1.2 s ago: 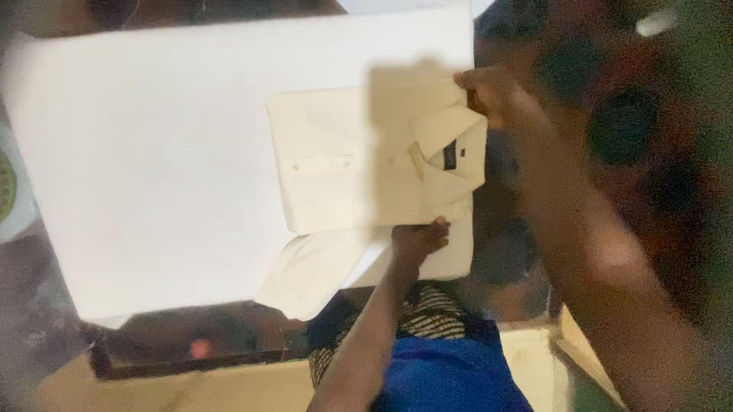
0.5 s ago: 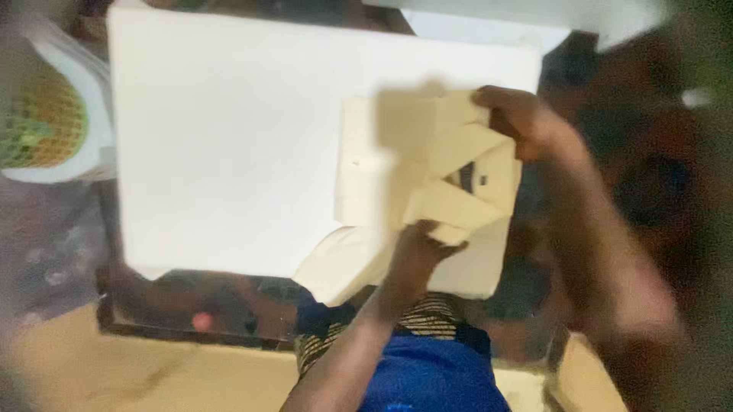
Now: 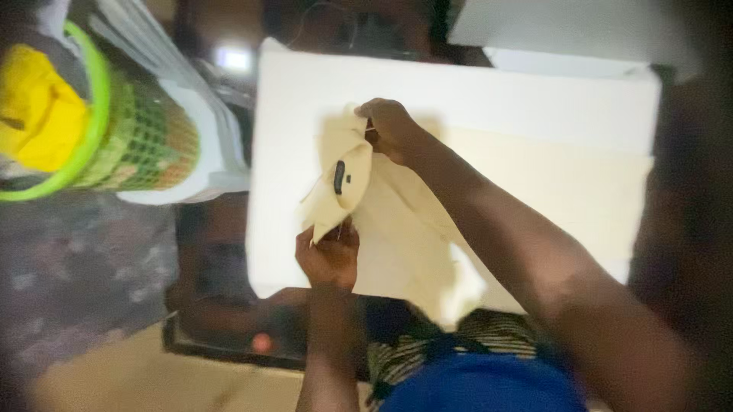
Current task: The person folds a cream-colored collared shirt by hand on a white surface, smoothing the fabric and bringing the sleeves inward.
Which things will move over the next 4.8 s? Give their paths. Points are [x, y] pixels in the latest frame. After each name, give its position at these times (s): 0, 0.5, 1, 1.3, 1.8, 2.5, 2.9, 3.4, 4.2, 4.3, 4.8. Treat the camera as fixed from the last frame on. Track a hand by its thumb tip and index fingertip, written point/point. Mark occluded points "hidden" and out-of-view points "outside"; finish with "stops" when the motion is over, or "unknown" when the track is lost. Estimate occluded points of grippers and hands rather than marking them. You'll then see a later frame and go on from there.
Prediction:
cream collared shirt: [418, 195] [451, 186] [464, 170] [460, 173] [457, 173] [460, 169] [479, 169] [480, 164] [477, 168] [483, 169] [496, 174]
left hand: [312, 225]/[327, 210] [306, 218]/[331, 232] [342, 96]/[313, 91] [333, 84]/[320, 92] [327, 77]/[318, 87] [323, 189]/[297, 195] [362, 145]/[353, 153] [363, 128]/[349, 140] [379, 112]/[362, 106] [413, 110]/[400, 94] [477, 137]/[453, 79]
right hand: [360, 109]/[358, 115] [342, 187]/[344, 169] [417, 258]/[434, 231] [401, 262]/[410, 249] [407, 269]/[417, 235] [390, 255]/[403, 240] [583, 179]/[567, 184] [599, 182]/[593, 183] [614, 160]/[611, 161] [563, 138]/[593, 126] [622, 143]/[677, 118]

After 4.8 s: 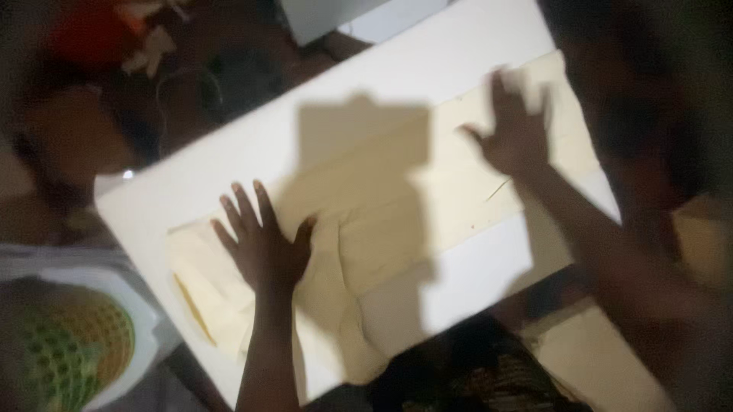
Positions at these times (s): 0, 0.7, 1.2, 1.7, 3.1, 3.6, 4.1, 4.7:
left hand: [315, 217]/[253, 183] [320, 218]/[260, 185] [317, 216]/[260, 181] [318, 217]/[256, 180] [168, 199]/[118, 183] [291, 207]/[246, 170] [296, 201]/[246, 161] [307, 197]/[252, 151]
right hand: [462, 128]/[497, 74] [405, 178]/[421, 115] [321, 201]/[335, 139] [482, 108]/[518, 56] [285, 204]/[293, 152] [289, 204]/[296, 152] [463, 123]/[489, 65] [420, 113]/[442, 63]

